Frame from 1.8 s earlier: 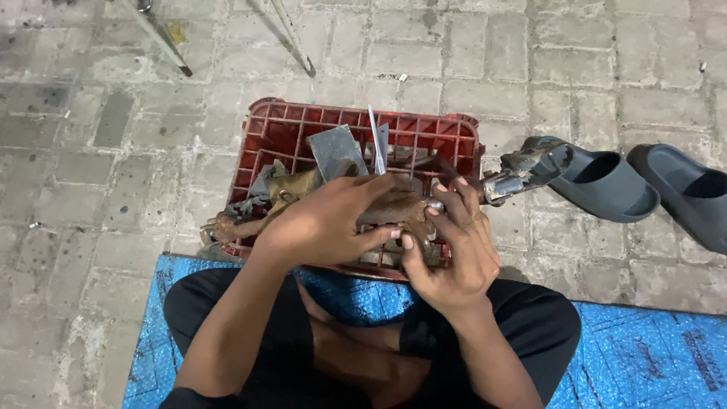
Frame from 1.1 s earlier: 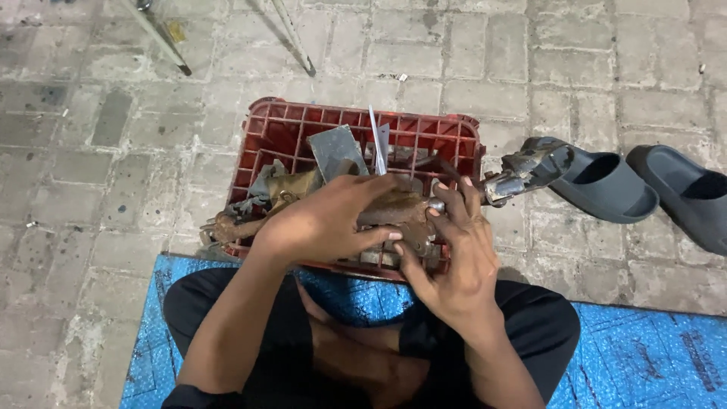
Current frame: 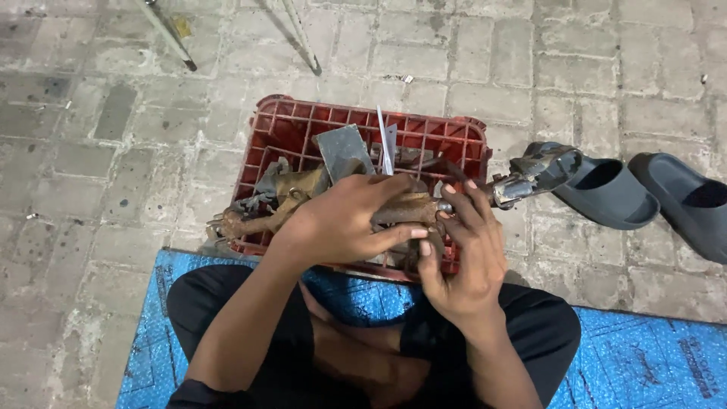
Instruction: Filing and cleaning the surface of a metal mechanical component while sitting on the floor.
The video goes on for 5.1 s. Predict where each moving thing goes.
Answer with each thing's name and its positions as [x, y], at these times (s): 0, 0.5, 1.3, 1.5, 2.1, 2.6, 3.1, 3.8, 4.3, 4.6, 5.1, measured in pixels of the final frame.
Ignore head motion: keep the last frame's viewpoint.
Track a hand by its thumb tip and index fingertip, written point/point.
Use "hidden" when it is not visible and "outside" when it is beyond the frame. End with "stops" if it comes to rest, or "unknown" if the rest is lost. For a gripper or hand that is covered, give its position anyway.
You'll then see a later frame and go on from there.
long rusty metal mechanical component: [402, 211] [402, 215] [394, 212] [392, 217] [398, 216] [397, 225] [390, 223] [390, 226] [387, 226] [386, 224] [383, 220]
left hand: [415, 234]/[415, 187] [408, 242]/[408, 192] outside/[548, 404] outside/[539, 402] [520, 195]/[545, 158] [468, 188]/[443, 185] [453, 204]/[463, 200] [422, 253]/[466, 212] [424, 251]/[459, 214] [424, 251]/[462, 212] [424, 237]/[444, 209]
right hand: [420, 236]/[436, 215] [413, 245]/[436, 219] [413, 242]/[435, 213] [411, 252]/[435, 222] [425, 237]/[453, 211] [425, 239]/[444, 220] [436, 244]/[446, 221] [425, 249]/[445, 222] [422, 243]/[443, 218] [421, 237]/[437, 216] [422, 241]/[433, 217]

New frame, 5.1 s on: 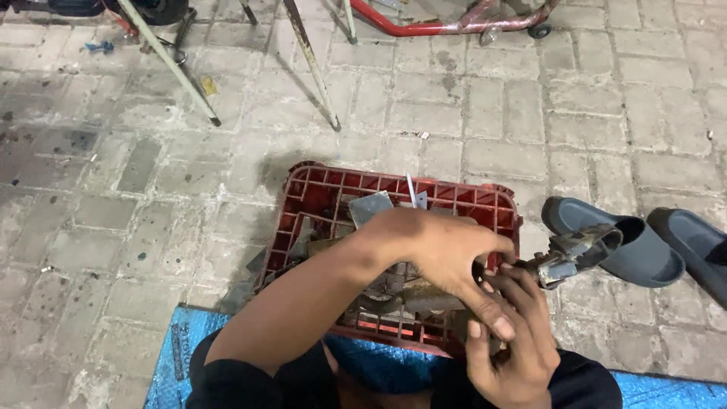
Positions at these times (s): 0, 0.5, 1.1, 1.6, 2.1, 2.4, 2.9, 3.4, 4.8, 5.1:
left hand: [496, 333]/[490, 282] [497, 332]/[482, 284] [489, 335]/[484, 288] [481, 345]/[490, 289] [477, 346]/[491, 288] [476, 346]/[490, 285] [483, 342]/[492, 285] [496, 333]/[485, 288] [506, 312]/[485, 267] [505, 308]/[495, 246]

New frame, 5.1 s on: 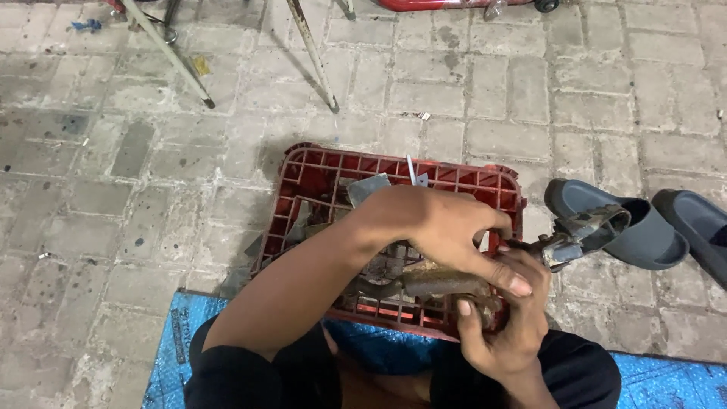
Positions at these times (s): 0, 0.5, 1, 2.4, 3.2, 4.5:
left hand: [514, 293]/[501, 227] [514, 291]/[501, 231] [514, 291]/[490, 245] stops
right hand: [466, 301]/[489, 269] [471, 315]/[488, 269] [470, 312]/[488, 268] [473, 296]/[483, 270] [479, 293]/[483, 270] [462, 300]/[482, 269]

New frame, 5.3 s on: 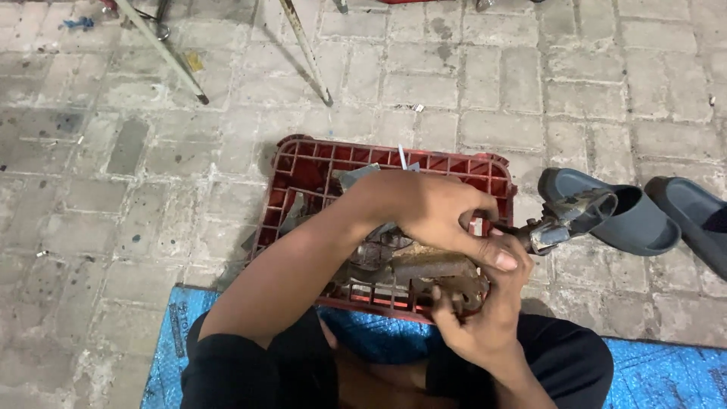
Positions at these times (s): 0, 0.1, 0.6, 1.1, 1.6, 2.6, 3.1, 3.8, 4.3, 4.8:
left hand: [505, 266]/[486, 225] [502, 268]/[486, 215] [500, 269]/[479, 230] [501, 269]/[475, 237] [499, 278]/[473, 240] [498, 274]/[487, 215] [499, 273]/[483, 227] stops
right hand: [440, 294]/[475, 245] [439, 290]/[477, 248] [440, 278]/[481, 246] [438, 280]/[479, 245] [443, 282]/[480, 248] [453, 288]/[478, 257] [456, 301]/[475, 259] [456, 290]/[480, 258] stops

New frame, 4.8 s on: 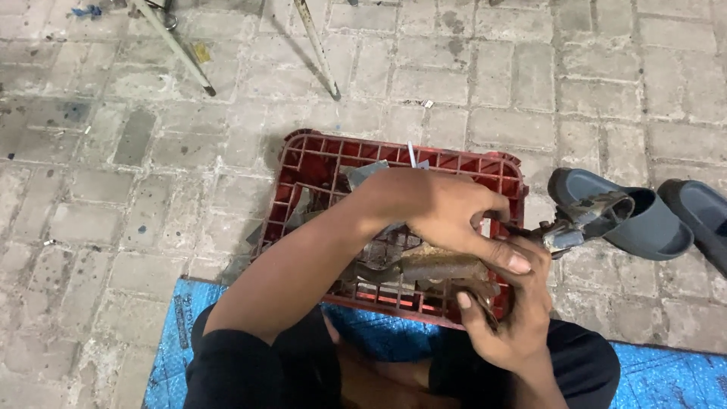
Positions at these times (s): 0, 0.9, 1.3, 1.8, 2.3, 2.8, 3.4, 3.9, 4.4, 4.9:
right hand: [464, 295]/[489, 257] [458, 296]/[489, 255] [459, 296]/[490, 253] [458, 291]/[494, 252] [455, 286]/[493, 253] [453, 282]/[493, 255] stops

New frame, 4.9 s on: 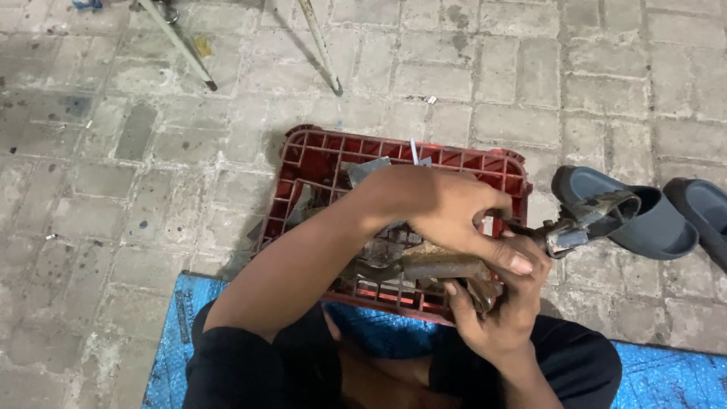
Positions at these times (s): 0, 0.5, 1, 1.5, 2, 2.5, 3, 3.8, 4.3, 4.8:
left hand: [515, 273]/[501, 212] [515, 272]/[500, 214] [515, 272]/[498, 215] [514, 272]/[495, 219] [516, 269]/[492, 222] [516, 269]/[483, 232] [515, 269]/[499, 207] [516, 271]/[485, 230] [511, 272]/[495, 211] [500, 252]/[492, 180]

